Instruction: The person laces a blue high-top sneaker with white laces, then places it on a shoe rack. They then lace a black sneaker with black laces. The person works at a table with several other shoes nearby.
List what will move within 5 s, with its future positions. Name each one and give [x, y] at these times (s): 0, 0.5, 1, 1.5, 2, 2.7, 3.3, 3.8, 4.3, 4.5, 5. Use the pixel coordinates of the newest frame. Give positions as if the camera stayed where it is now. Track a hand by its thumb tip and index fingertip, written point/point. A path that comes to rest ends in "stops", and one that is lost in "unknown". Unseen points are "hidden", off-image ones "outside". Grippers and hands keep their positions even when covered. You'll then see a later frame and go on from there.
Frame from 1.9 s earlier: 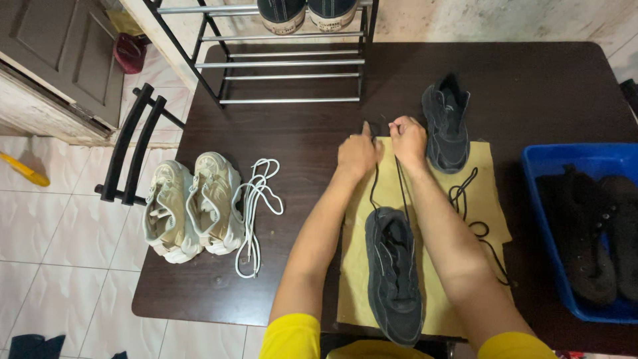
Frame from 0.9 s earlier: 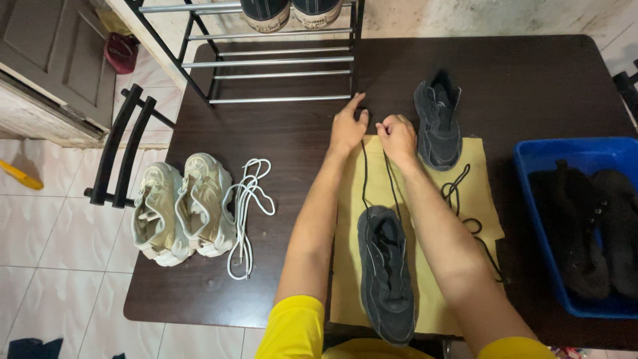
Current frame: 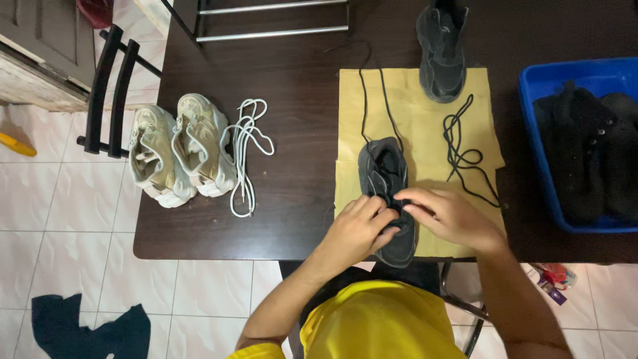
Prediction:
black shoelace: [389, 118] [389, 115] [386, 115] [385, 111] [399, 127] [379, 114] [391, 118] [390, 122] [385, 120] stops
left hand: [395, 233]/[395, 217] [383, 215]/[389, 204] [379, 215]/[382, 206] [378, 212]/[383, 200] [385, 149]/[389, 134] [357, 110]/[350, 112] [360, 49]/[356, 47] [361, 37]/[364, 18] [362, 21]/[356, 16] [360, 20]/[354, 15] [359, 90]/[362, 85]
right hand: [405, 211]/[398, 197] [389, 228]/[394, 222] [398, 238]/[402, 225] [405, 216]/[409, 207] [397, 103]/[397, 111] [394, 81]/[400, 93] [373, 34]/[379, 35] [374, 31]/[381, 33] [366, 34]/[373, 39] [366, 34]/[372, 39] [406, 7]/[406, 10]

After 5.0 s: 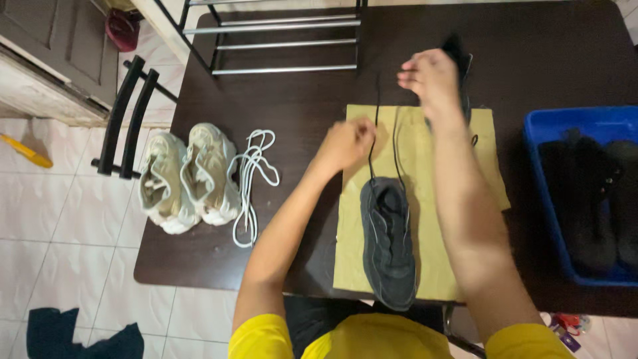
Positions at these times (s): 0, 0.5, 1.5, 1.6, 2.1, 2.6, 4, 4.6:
black sneaker: [389, 242] [389, 242] [387, 230] [386, 227] [386, 228] [396, 201] [400, 214] [392, 212]
black shoelace: [396, 155] [418, 184] [413, 213] [410, 211] [338, 186] [369, 153] hidden [412, 207]
left hand: [370, 130]/[373, 125] [368, 170]/[371, 166] [392, 219]/[390, 190] [396, 219]/[394, 197] [425, 241]/[429, 228] [392, 215]/[394, 197] [399, 205]/[395, 191] [403, 197]/[389, 193]
right hand: [419, 56]/[419, 58] [513, 110]/[507, 110] [409, 229]/[412, 213] [409, 228]/[413, 212] [411, 220]/[414, 200] [418, 200]/[413, 182] unknown

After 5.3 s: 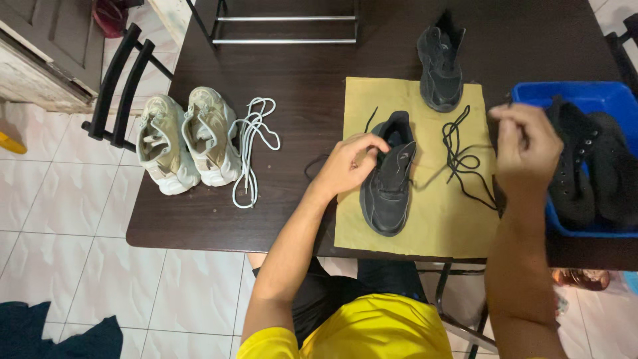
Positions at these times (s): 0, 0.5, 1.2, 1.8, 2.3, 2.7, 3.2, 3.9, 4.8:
black sneaker: [388, 176] [387, 179] [386, 177] [385, 178] [384, 177] [383, 177] [385, 176] [381, 178] [408, 183]
black shoelace: [414, 185] [387, 178] [381, 180] [380, 179] [376, 161] [371, 176] [360, 183] [332, 162] [354, 196]
left hand: [376, 156]/[384, 148] [371, 181]/[381, 169] [374, 179]/[375, 171] [377, 179]/[378, 171] [377, 161]/[370, 146] [380, 186]/[366, 180] [322, 181]/[333, 186] [343, 194]/[340, 184] [340, 212]/[340, 208]
right hand: [496, 127]/[488, 120] [395, 186]/[394, 175] [388, 187]/[387, 180] [387, 185]/[385, 179] [384, 183]/[382, 168] [383, 185]/[375, 161] [403, 189]/[389, 171] [407, 185]/[388, 178] [427, 191]/[433, 185]

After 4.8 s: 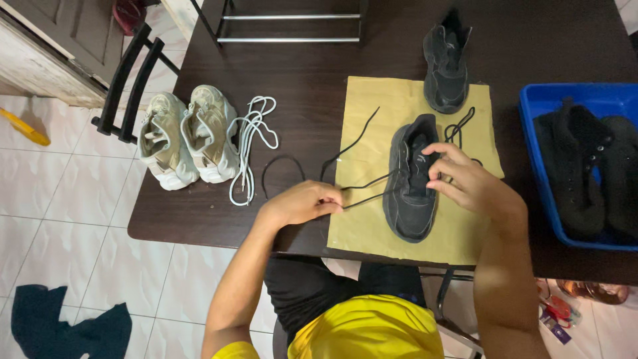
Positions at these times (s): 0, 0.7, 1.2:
black shoelace: [357, 191] [363, 200] [371, 177]
left hand: [342, 207]/[342, 202] [394, 180]/[383, 188] [380, 172]/[376, 172]
right hand: [431, 189]/[437, 183] [430, 188]/[430, 184] [478, 151]/[482, 149]

